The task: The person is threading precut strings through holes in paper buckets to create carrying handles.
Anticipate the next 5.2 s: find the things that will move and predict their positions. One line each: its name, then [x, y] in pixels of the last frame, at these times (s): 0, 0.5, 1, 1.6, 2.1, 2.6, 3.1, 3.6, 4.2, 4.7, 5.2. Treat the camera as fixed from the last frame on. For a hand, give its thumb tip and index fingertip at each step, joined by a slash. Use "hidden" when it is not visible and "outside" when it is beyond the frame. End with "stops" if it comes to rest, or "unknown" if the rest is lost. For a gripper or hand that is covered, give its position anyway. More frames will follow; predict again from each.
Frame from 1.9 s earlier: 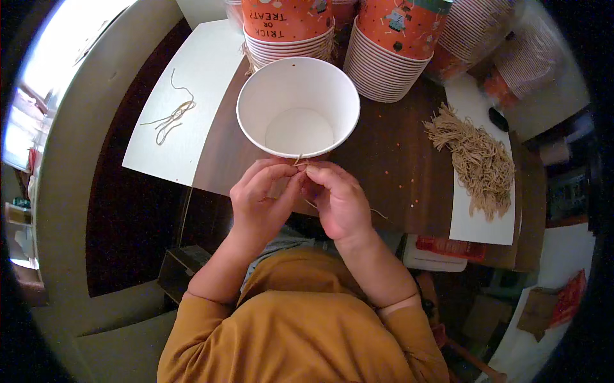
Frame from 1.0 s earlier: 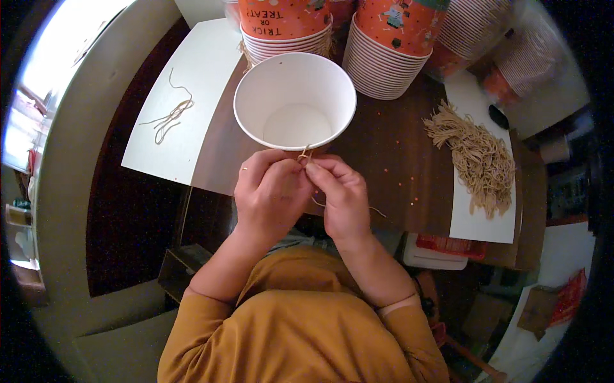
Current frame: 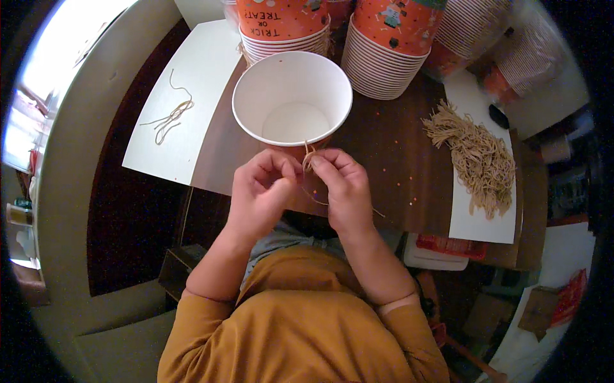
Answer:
orange Halloween paper bucket: [293, 101] [291, 101] [295, 99] [296, 97] [296, 96] [297, 97] [288, 100] [283, 97] [279, 97] [276, 105] [232, 144]
tan twine string: [306, 169] [310, 171] [304, 165] [310, 161] [303, 166] [302, 159] [302, 159] [298, 158] [294, 174] [284, 176] [290, 199]
left hand: [294, 182]/[290, 176] [301, 169]/[299, 162] [285, 170]/[287, 170] [301, 167]/[302, 160] [298, 167]/[301, 155] [289, 167]/[292, 159] [287, 167]/[289, 160] [285, 164]/[286, 162] [287, 181]/[288, 156] [283, 199]/[275, 176] [284, 208]/[276, 194]
right hand: [313, 159]/[307, 160] [314, 157]/[305, 159] [310, 159]/[310, 160] [324, 150]/[316, 154] [313, 148]/[305, 153] [327, 144]/[317, 147] [333, 137]/[317, 142] [315, 149]/[309, 149] [322, 154]/[328, 138] [287, 194]/[287, 176] [289, 195]/[287, 176]

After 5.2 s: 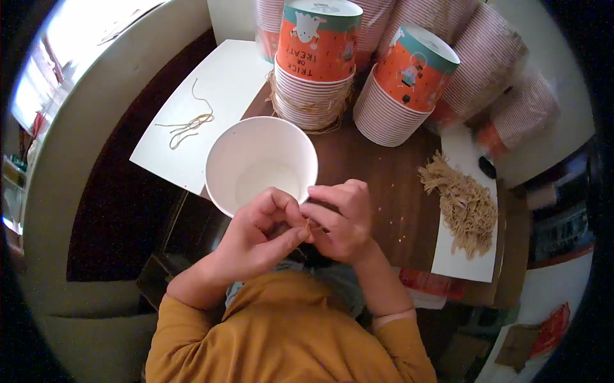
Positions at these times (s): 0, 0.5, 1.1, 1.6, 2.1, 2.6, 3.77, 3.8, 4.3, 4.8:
orange Halloween paper bucket: [262, 168] [294, 147] [312, 156] [311, 156] [338, 172] [362, 188] stops
tan twine string: [307, 223] [309, 213] [320, 229] [319, 235] [322, 210] [358, 177] [338, 178] [337, 177] [361, 179] [337, 181]
left hand: [302, 231]/[296, 218] [298, 220]/[287, 207] [308, 237]/[307, 237] [296, 265]/[294, 267] [248, 227]/[261, 211] [355, 170]/[338, 179] [336, 184]/[331, 193] [335, 183]/[330, 191] [290, 182]/[294, 175] [298, 190]/[302, 177]
right hand: [304, 220]/[307, 203] [315, 211]/[318, 198] [307, 226]/[314, 215] [323, 208]/[326, 198] [386, 206]/[388, 200] [368, 183]/[357, 179] [341, 180]/[338, 187] [341, 178]/[337, 186] [341, 180]/[342, 182] [329, 184]/[329, 185]

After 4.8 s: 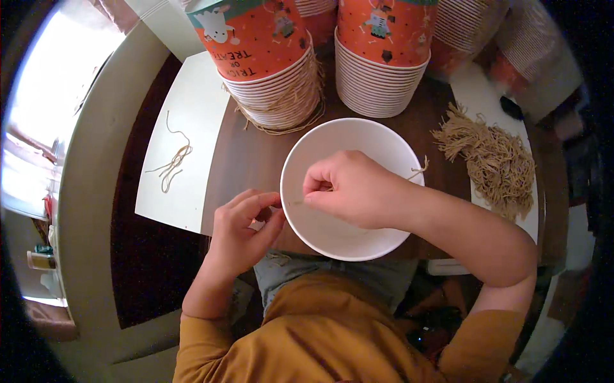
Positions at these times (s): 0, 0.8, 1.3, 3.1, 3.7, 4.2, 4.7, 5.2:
orange Halloween paper bucket: [352, 190] [353, 190] [339, 201] [338, 193] [323, 157] [316, 158] [293, 166] [299, 171]
tan twine string: [321, 191] [309, 192] [302, 227] [286, 231] [287, 190] [286, 198] [290, 217] [295, 230]
left hand: [281, 212]/[281, 197] [283, 213]/[282, 204] [276, 212]/[289, 209] [290, 256]/[285, 246] [281, 202]/[273, 197] [274, 216]/[267, 209] [278, 225]/[276, 216] [282, 230]/[281, 225]
right hand: [311, 199]/[314, 198] [299, 203]/[301, 201] [316, 234]/[317, 222] [343, 257]/[337, 250] [315, 243]/[316, 233] [296, 226]/[289, 213] [291, 238]/[296, 221] [299, 243]/[308, 240]

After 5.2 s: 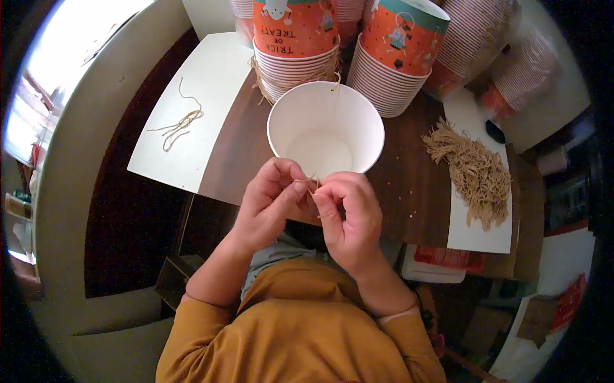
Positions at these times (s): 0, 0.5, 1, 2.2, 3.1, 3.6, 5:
orange Halloween paper bucket: [325, 131] [332, 138] [329, 139] [275, 131] [279, 130] [278, 128] [273, 128]
tan twine string: [313, 183] [314, 187] [300, 186] [288, 183] [287, 178] [277, 180] [268, 176]
left hand: [301, 182]/[300, 178] [299, 186]/[296, 181] [292, 193]/[287, 198] [285, 195]/[283, 190] [281, 197]/[280, 190] [278, 202]/[275, 198] [269, 190]/[268, 184]
right hand: [316, 194]/[324, 192] [329, 197]/[336, 193] [314, 201]/[315, 192] [303, 179]/[289, 177] [297, 183]/[286, 182] [294, 182]/[285, 180] [304, 169]/[298, 168]

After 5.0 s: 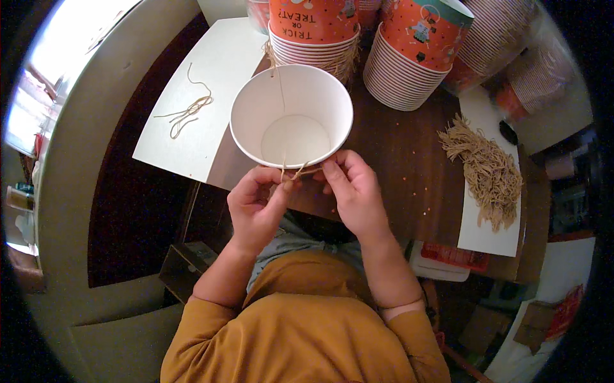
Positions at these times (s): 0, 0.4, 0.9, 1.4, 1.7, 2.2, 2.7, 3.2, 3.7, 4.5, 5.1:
orange Halloween paper bucket: [292, 118] [286, 112] [286, 113] [288, 113] [291, 120] [311, 133] [321, 128] [292, 87] outside outside outside
tan twine string: [286, 169] [287, 161] [289, 162] [288, 164] [285, 165] [292, 180] [265, 146] [286, 179] outside hidden hidden
orange Halloween paper bucket: [424, 32] [424, 32] [424, 32] [424, 32] [424, 32] [424, 32] [424, 32] [424, 32] [424, 32] [429, 25] outside
left hand: [287, 183]/[285, 178] [292, 182]/[287, 176] [292, 182]/[288, 178] [293, 191]/[289, 186] [292, 197]/[286, 192] [287, 203]/[281, 197] [249, 150]/[254, 154] [221, 127]/[251, 116] outside [326, 64]/[308, 25] [419, 74]/[387, 27]
right hand: [324, 163]/[316, 160] [311, 169]/[301, 168] [313, 166]/[307, 168] [308, 179]/[305, 182] [309, 193]/[319, 172] [293, 204]/[296, 191] [329, 178]/[340, 149] [365, 70]/[361, 51] outside [447, 22]/[457, 10] unknown

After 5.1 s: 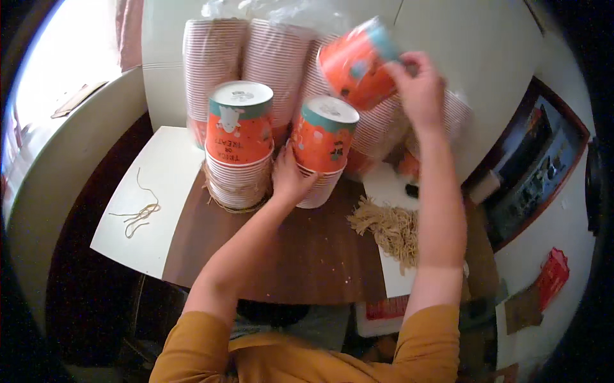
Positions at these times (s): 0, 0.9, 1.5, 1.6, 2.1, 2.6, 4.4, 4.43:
orange Halloween paper bucket: [360, 65] [281, 233] [287, 243] [287, 243] [287, 243] [287, 243] [288, 259] [288, 258]
tan twine string: hidden hidden [437, 166] [441, 165] [374, 195] [331, 244] [284, 287] [284, 287]
left hand: [313, 172]/[286, 140] [243, 265]/[247, 257] [233, 231]/[241, 218] [262, 209]/[272, 195] [343, 240]/[341, 235] [324, 221]/[307, 233] [253, 307]/[261, 296] [253, 307]/[261, 296]
right hand: [382, 67]/[396, 62] [409, 211]/[413, 216] [460, 121]/[456, 124] [460, 114]/[457, 119] [404, 160]/[404, 167] [338, 208]/[300, 190] [282, 291]/[281, 290] [283, 291]/[281, 290]

